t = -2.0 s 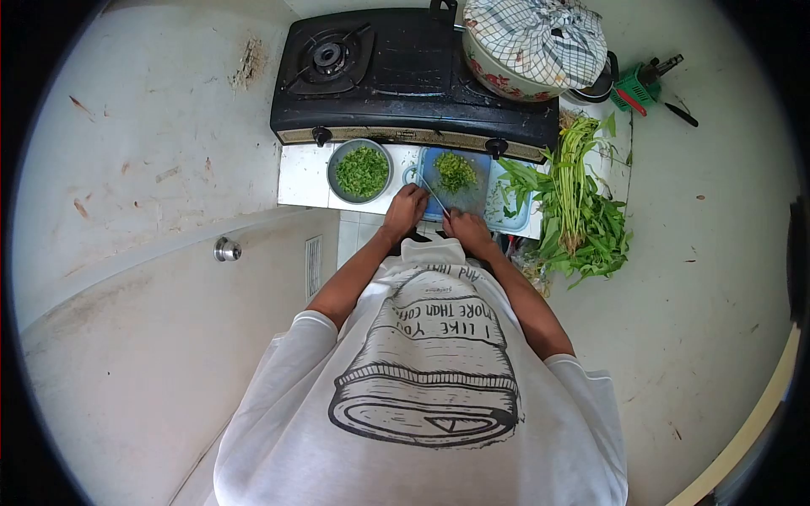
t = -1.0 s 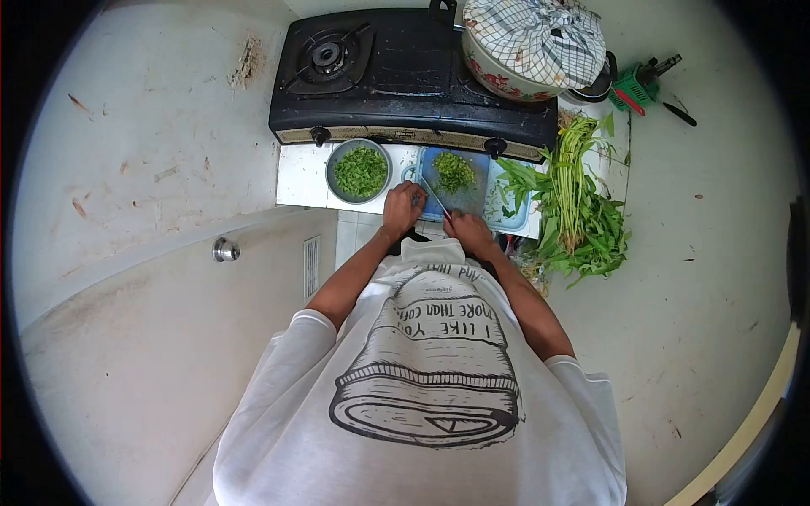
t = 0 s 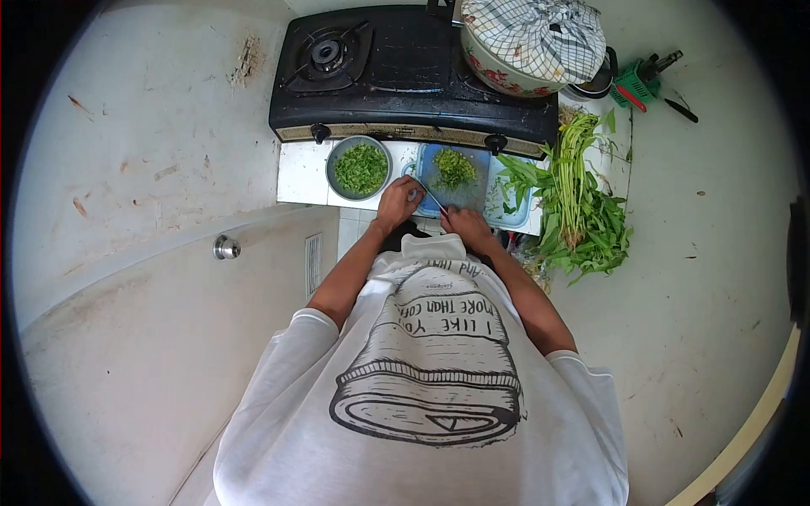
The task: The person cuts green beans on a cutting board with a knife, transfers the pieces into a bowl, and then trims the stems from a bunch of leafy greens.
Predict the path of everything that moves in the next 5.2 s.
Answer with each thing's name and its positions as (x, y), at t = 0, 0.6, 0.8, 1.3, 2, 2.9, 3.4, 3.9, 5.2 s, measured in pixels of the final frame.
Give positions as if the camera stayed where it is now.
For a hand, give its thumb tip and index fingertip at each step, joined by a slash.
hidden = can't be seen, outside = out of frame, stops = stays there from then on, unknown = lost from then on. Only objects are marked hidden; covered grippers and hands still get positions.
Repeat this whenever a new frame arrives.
kitchen knife with dark red handle: (434, 200) (434, 201) (434, 199) (439, 201) (437, 201) (438, 201) (440, 205) (445, 199) (459, 194)
left hand: (421, 195)/(422, 192) (420, 195)/(413, 191) (423, 194)/(413, 191) (426, 193)/(414, 188) (426, 196)/(413, 191) (426, 197)/(412, 197) (427, 197)/(408, 201) (427, 197)/(408, 203) (436, 185)/(447, 166)
right hand: (442, 217)/(454, 216) (443, 219)/(453, 218) (444, 217)/(455, 217) (447, 221)/(459, 217) (447, 221)/(459, 218) (449, 219)/(460, 217) (449, 223)/(461, 219) (452, 217)/(464, 214) (465, 209)/(473, 204)

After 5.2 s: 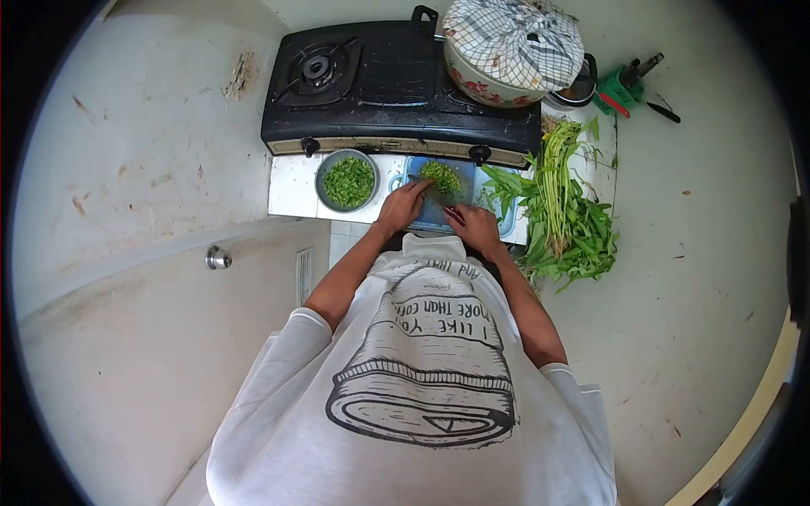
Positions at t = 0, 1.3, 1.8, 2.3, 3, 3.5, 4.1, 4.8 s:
kitchen knife with dark red handle: (444, 205) (513, 269) (516, 262) (519, 260) (520, 247) (526, 254) (546, 211) (536, 189)
leafy green sprig: hidden (501, 181) (519, 187) (512, 181) (511, 183) (516, 185) (516, 183) (507, 177)
left hand: (421, 196)/(432, 177) (493, 205)/(502, 200) (509, 200)/(518, 189) (508, 183)/(512, 181) (504, 179)/(510, 178) (509, 180)/(514, 179) (511, 181)/(511, 178) (500, 174)/(501, 170)
right hand: (450, 219)/(458, 214) (505, 275)/(502, 280) (508, 269)/(505, 276) (510, 267)/(506, 275) (514, 254)/(512, 261) (520, 256)/(515, 262) (529, 214)/(533, 216) (521, 200)/(527, 199)

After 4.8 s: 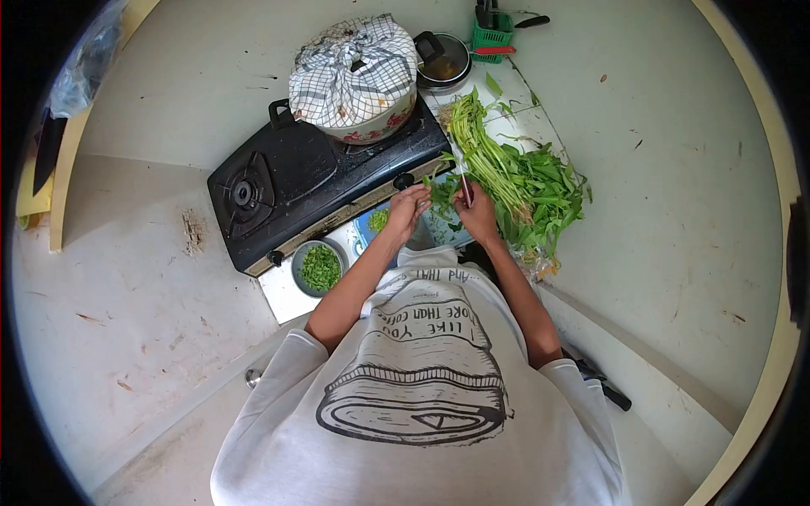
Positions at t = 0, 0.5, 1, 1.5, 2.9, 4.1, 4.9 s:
kitchen knife with dark red handle: (463, 181) (453, 178) (452, 181) (462, 190) (409, 233) (398, 250) (395, 248)
leafy green sprig: (433, 188) (426, 188) (409, 179) (429, 209) (379, 263) (373, 245) (371, 243)
left hand: (425, 190)/(425, 185) (421, 188)/(421, 183) (408, 182)/(408, 178) (431, 212)/(436, 208) (380, 257)/(378, 255) (374, 253)/(371, 249) (372, 254)/(371, 252)
right hand: (457, 200)/(462, 195) (438, 202)/(444, 193) (446, 204)/(452, 199) (448, 211)/(454, 193) (412, 243)/(422, 238) (410, 261)/(422, 253) (411, 261)/(421, 252)

